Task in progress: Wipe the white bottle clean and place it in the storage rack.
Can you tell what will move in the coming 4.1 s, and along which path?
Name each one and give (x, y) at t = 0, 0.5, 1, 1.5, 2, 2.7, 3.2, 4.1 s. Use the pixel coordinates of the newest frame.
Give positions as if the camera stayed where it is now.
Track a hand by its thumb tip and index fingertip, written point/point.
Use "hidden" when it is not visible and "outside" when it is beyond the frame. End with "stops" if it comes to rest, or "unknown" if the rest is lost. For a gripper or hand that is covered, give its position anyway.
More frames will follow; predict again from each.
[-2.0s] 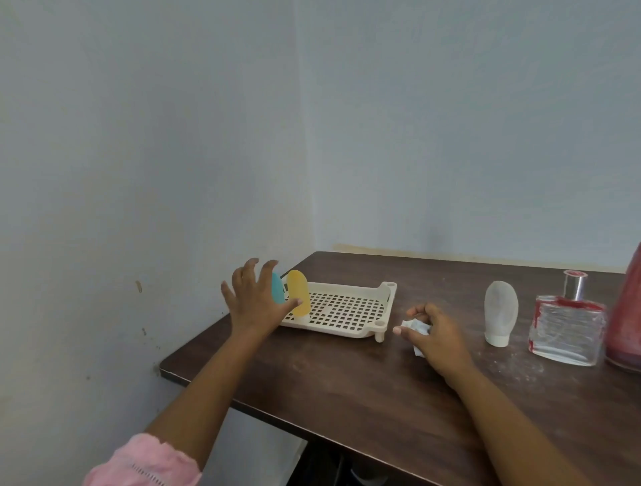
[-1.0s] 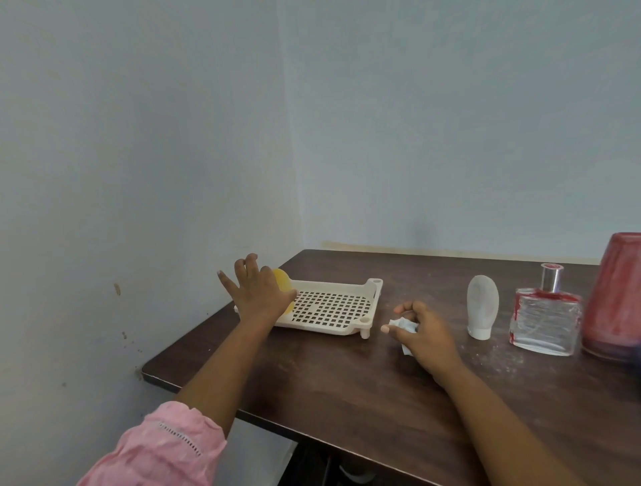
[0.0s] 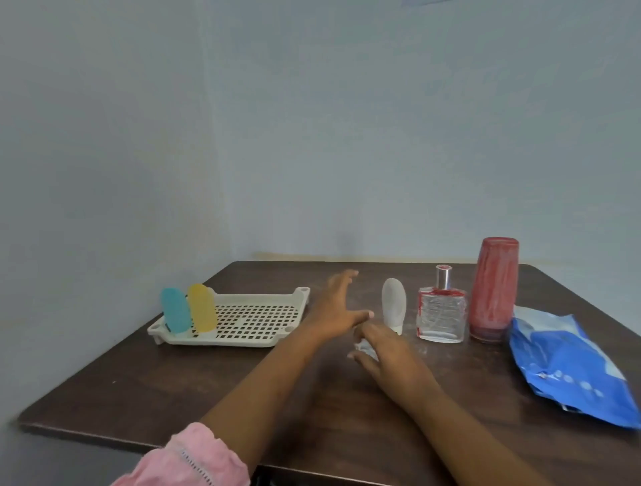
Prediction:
white squeeze bottle: (394, 305) (394, 304) (362, 307) (342, 301) (331, 306) (327, 307) (325, 304) (335, 304)
crumpled white wet wipe: (365, 347) (394, 348) (405, 341) (370, 319) (354, 328) (350, 317) (335, 316) (358, 332)
left hand: (372, 313)/(357, 272) (409, 332)/(385, 277) (380, 328)/(356, 288) (365, 315)/(347, 296) (312, 281)/(330, 293) (297, 283)/(311, 277) (294, 281)/(315, 281) (323, 287)/(298, 271)
right hand: (351, 352)/(356, 343) (384, 352)/(386, 342) (383, 340)/(395, 333) (367, 314)/(369, 303) (349, 322)/(352, 318) (343, 320)/(339, 307) (339, 344)/(324, 329) (344, 333)/(347, 327)

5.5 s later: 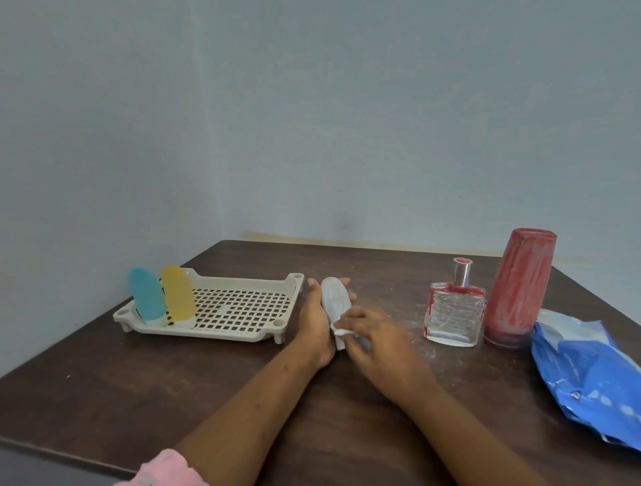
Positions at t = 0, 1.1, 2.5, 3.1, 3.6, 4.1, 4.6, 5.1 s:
crumpled white wet wipe: (345, 333) (362, 329) (368, 330) (373, 324) (364, 321) (357, 326) (362, 324) (356, 339)
left hand: (313, 274)/(352, 285) (311, 270)/(353, 292) (316, 268)/(357, 298) (318, 270)/(357, 296) (329, 267)/(362, 294) (334, 271)/(363, 296) stops
right hand: (343, 332)/(330, 323) (356, 328)/(341, 320) (354, 328)/(354, 329) (361, 321)/(358, 321) (354, 320)/(358, 307) (344, 324)/(349, 313) (348, 324)/(349, 313) (345, 339)/(347, 327)

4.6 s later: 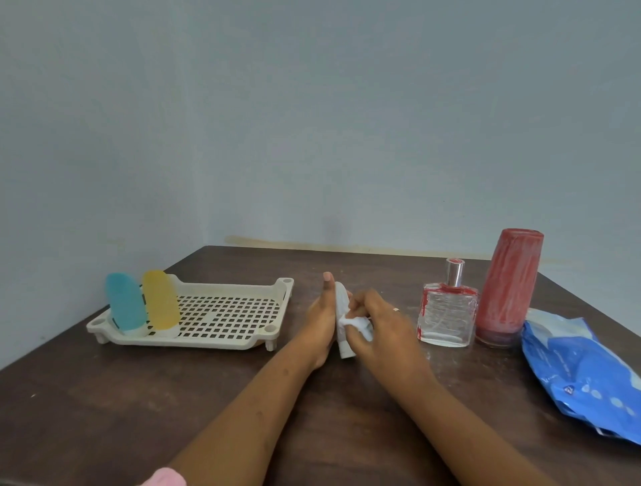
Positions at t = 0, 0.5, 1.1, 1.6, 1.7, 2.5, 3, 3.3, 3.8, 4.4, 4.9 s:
white squeeze bottle: (342, 314) (340, 311) (342, 319) (340, 320) (340, 320) (339, 322) (325, 314) (338, 320) (328, 314) (343, 326) (344, 325)
crumpled white wet wipe: (359, 325) (353, 341) (368, 320) (369, 321) (369, 322) (371, 315) (358, 336) (369, 317) (361, 329) (373, 314) (374, 317)
left hand: (330, 271)/(357, 299) (329, 268)/(355, 300) (322, 269)/(356, 292) (330, 276)/(371, 301) (330, 278)/(369, 303) (331, 279)/(359, 300) (313, 274)/(333, 289) (330, 279)/(350, 297) (318, 272)/(339, 292) (336, 278)/(361, 307) (323, 265)/(360, 300)
right hand: (344, 326)/(346, 314) (341, 341)/(343, 328) (356, 315)/(363, 306) (359, 319)/(359, 317) (360, 320)/(359, 317) (359, 314)/(362, 311) (346, 333)/(345, 329) (356, 315)/(356, 307) (346, 329)/(342, 322) (360, 315)/(364, 306) (363, 316)/(365, 310)

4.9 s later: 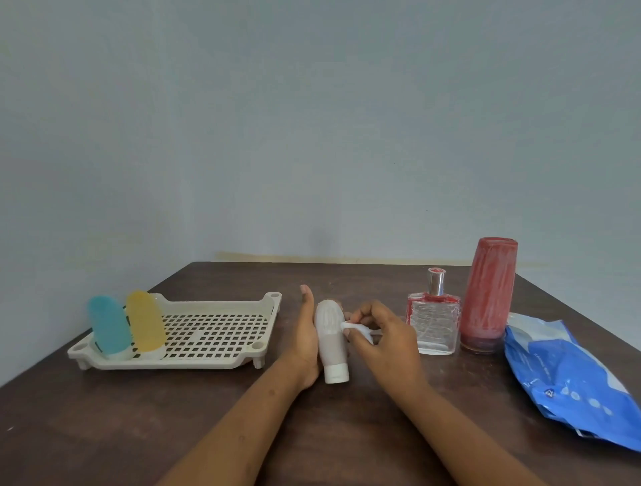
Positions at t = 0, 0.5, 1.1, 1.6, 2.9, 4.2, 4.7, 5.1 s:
white squeeze bottle: (332, 339) (337, 340) (332, 324) (339, 339) (336, 342) (336, 343) (341, 345) (337, 357)
crumpled white wet wipe: (360, 330) (361, 328) (343, 345) (364, 327) (368, 319) (358, 314) (354, 308) (343, 329)
left hand: (308, 280)/(347, 313) (321, 288)/(350, 317) (320, 286)/(352, 316) (322, 288)/(354, 313) (313, 286)/(354, 322) (316, 285)/(357, 315) (319, 282)/(367, 320) (320, 288)/(362, 326)
right hand: (349, 329)/(350, 323) (351, 330)/(353, 322) (326, 341)/(326, 337) (353, 326)/(357, 321) (359, 317)/(355, 307) (349, 309)/(344, 301) (358, 309)/(349, 295) (334, 329)/(328, 318)

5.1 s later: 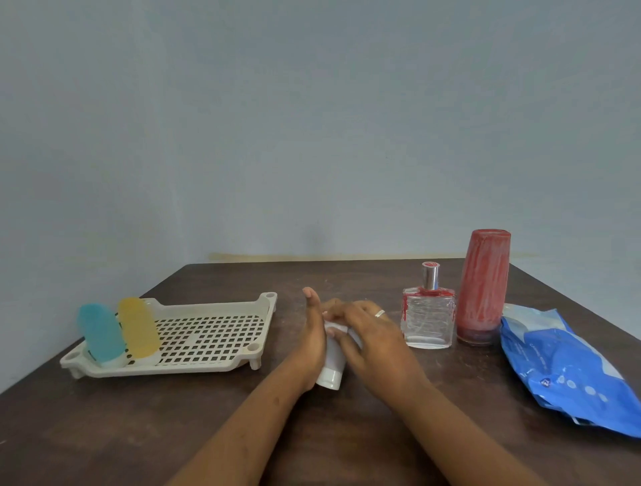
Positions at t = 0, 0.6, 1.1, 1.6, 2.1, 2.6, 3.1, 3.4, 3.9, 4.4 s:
white squeeze bottle: (334, 356) (333, 344) (329, 348) (330, 342) (316, 329) (324, 344) (322, 329) (325, 349) (321, 344) (312, 336)
crumpled white wet wipe: (338, 328) (340, 308) (330, 334) (348, 312) (322, 346) (325, 329) (318, 362) (338, 319) (343, 323) (323, 357)
left hand: (313, 287)/(358, 323) (303, 282)/(362, 311) (320, 284)/(357, 327) (329, 287)/(351, 313) (286, 276)/(337, 304) (330, 285)/(357, 304) (329, 288)/(352, 303) (345, 298)/(355, 330) (329, 289)/(353, 322) (305, 281)/(341, 310)
right hand: (329, 328)/(322, 317) (343, 314)/(337, 299) (327, 331)/(320, 324) (351, 315)/(343, 304) (325, 346)/(314, 336) (327, 330)/(317, 320) (318, 357)/(303, 350) (341, 321)/(333, 315) (343, 327)/(340, 323) (322, 357)/(315, 352)

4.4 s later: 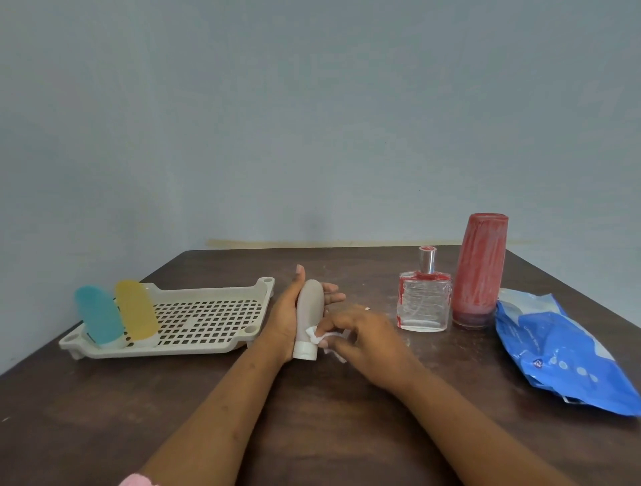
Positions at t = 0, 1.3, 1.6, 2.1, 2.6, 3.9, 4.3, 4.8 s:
crumpled white wet wipe: (319, 338) (339, 327) (336, 330) (334, 330) (326, 330) (335, 329) (333, 331) (316, 341)
left hand: (303, 264)/(338, 293) (266, 260)/(288, 271) (263, 260)/(285, 265) (265, 266)/(278, 264) (263, 266)/(278, 266) (268, 263)/(284, 261) (267, 263)/(283, 261) (268, 260)/(287, 253)
right hand: (318, 338)/(312, 333) (340, 320)/(330, 318) (340, 320)/(325, 317) (323, 326)/(318, 322) (316, 331)/(315, 317) (320, 329)/(324, 316) (317, 332)/(319, 321) (314, 341)/(309, 332)

